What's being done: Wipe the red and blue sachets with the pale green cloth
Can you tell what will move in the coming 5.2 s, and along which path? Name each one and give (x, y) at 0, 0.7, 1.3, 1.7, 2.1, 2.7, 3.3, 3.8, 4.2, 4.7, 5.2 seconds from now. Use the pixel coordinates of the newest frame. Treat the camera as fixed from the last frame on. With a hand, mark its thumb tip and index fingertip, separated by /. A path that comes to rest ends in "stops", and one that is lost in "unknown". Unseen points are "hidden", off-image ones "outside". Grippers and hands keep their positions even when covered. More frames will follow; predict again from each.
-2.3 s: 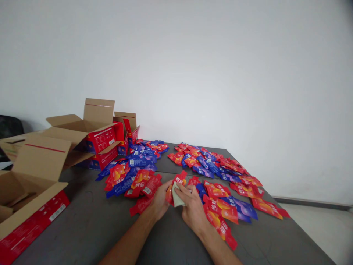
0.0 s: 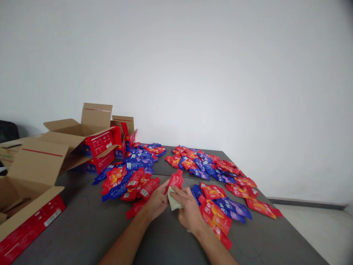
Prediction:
pale green cloth: (174, 199) (170, 205) (177, 199) (175, 196) (179, 192) (172, 201) (177, 198) (205, 202) (210, 207) (177, 199) (166, 207)
red sachet: (175, 184) (174, 184) (171, 185) (171, 189) (171, 193) (164, 183) (151, 182) (153, 186) stops
red sachet: (219, 216) (219, 216) (219, 216) (219, 216) (219, 216) (219, 216) (219, 216) (219, 216) (194, 203) (170, 190) (169, 192)
left hand: (170, 205)/(178, 179) (171, 187)/(176, 179) (172, 187)/(171, 177) (170, 183)/(176, 181) (171, 185)/(176, 183) (167, 184)/(168, 177) (160, 188)/(162, 185) (195, 198)/(192, 200) unknown
right hand: (182, 207)/(167, 194) (179, 210)/(162, 198) (184, 204)/(173, 187) (185, 203)/(171, 187) (188, 202)/(176, 183) (182, 211)/(166, 194) (187, 208)/(173, 190) (211, 203)/(200, 186) (216, 208)/(205, 190) (179, 193)/(172, 182) (176, 209)/(161, 199)

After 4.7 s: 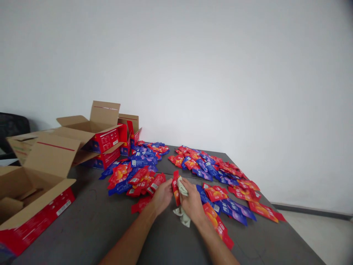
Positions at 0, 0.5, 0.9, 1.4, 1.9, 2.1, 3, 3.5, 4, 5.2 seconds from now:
pale green cloth: (182, 197) (171, 204) (177, 192) (183, 199) (178, 202) (178, 196) (172, 202) (185, 201) (197, 197) (181, 197)
red sachet: (176, 188) (175, 190) (174, 191) (172, 186) (173, 184) (178, 185) (176, 184) (163, 181) (167, 188) hidden
blue sachet: hidden (197, 197) (197, 197) (197, 197) (197, 197) (197, 197) (197, 197) (195, 198) (193, 199) (178, 187)
right hand: (184, 192)/(177, 180) (181, 206)/(166, 196) (186, 199)/(173, 185) (185, 197)/(180, 182) (178, 197)/(177, 183) (182, 200)/(174, 188) (180, 210)/(165, 194) (190, 201)/(180, 187) (202, 197)/(195, 183) (186, 204)/(175, 188)

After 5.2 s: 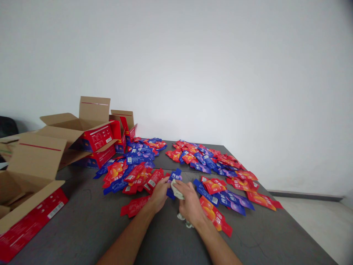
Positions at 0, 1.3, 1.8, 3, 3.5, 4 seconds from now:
pale green cloth: (178, 192) (178, 192) (174, 193) (209, 204) (233, 216) (206, 197)
blue sachet: (174, 183) (169, 180) (175, 181) (165, 183) stops
red sachet: (215, 215) (215, 215) (215, 215) (215, 215) (227, 229) (192, 213)
left hand: (173, 185)/(176, 179) (169, 179)/(168, 170) (171, 175)/(178, 178) (177, 189)/(180, 179) (222, 229)/(218, 203) (193, 216)/(191, 197)
right hand: (183, 199)/(171, 184) (183, 196)/(174, 181) (181, 199)/(169, 183) (215, 207)/(204, 190) (239, 218)/(227, 197) (211, 198)/(200, 183)

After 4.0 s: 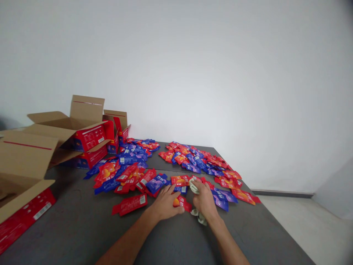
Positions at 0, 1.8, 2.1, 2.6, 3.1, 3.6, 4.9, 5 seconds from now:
pale green cloth: (195, 194) (165, 200) (179, 192) (168, 194) (167, 196) (182, 191) (190, 186) (189, 185)
red sachet: (180, 202) hidden (163, 180) (168, 177) (169, 178) (155, 173) (153, 176) (153, 176)
right hand: (199, 194)/(190, 181) (173, 202)/(159, 193) (181, 192)/(174, 179) (177, 200)/(165, 186) (175, 201)/(163, 187) (189, 196)/(178, 181) (193, 186)/(187, 173) (191, 186)/(185, 173)

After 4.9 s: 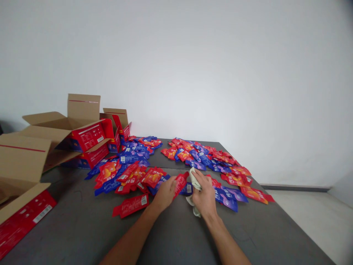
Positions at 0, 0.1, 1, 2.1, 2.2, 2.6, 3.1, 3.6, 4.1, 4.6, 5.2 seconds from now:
pale green cloth: (194, 185) (193, 185) (180, 188) (177, 190) (184, 186) (169, 200) (189, 191) (193, 189) (192, 188) (178, 191) (172, 200)
red sachet: (180, 184) (179, 186) (174, 190) (170, 186) (173, 190) (171, 182) (159, 172) (151, 175) stops
blue sachet: (186, 189) (186, 189) (186, 189) (186, 189) (186, 189) (186, 189) (186, 189) (183, 189) (182, 182) (176, 185) (169, 182)
left hand: (178, 181)/(182, 179) (177, 180)/(181, 178) (169, 174)/(179, 174) (172, 177)/(179, 177) (175, 179)/(181, 177) (171, 177)/(180, 179) (164, 177)/(166, 167) (176, 187)/(180, 178) (180, 186)/(181, 187) (179, 193)/(180, 178) (170, 179)/(173, 174)
right hand: (197, 186)/(190, 172) (196, 186)/(189, 172) (188, 195)/(175, 181) (184, 195)/(173, 182) (188, 191)/(179, 177) (178, 204)/(162, 192) (195, 194)/(184, 180) (198, 191)/(190, 178) (197, 191)/(188, 177) (186, 197)/(173, 183) (182, 203)/(165, 195)

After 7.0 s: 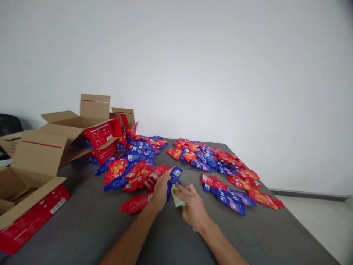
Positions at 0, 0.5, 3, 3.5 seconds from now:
pale green cloth: (178, 197) (193, 190) (195, 200) (195, 200)
left hand: (172, 176)/(174, 168) (164, 178)/(163, 170) (128, 159)/(121, 150) (131, 166)/(132, 159)
right hand: (187, 204)/(171, 190) (198, 196)/(193, 182) (134, 159)/(132, 153) (144, 172)/(138, 165)

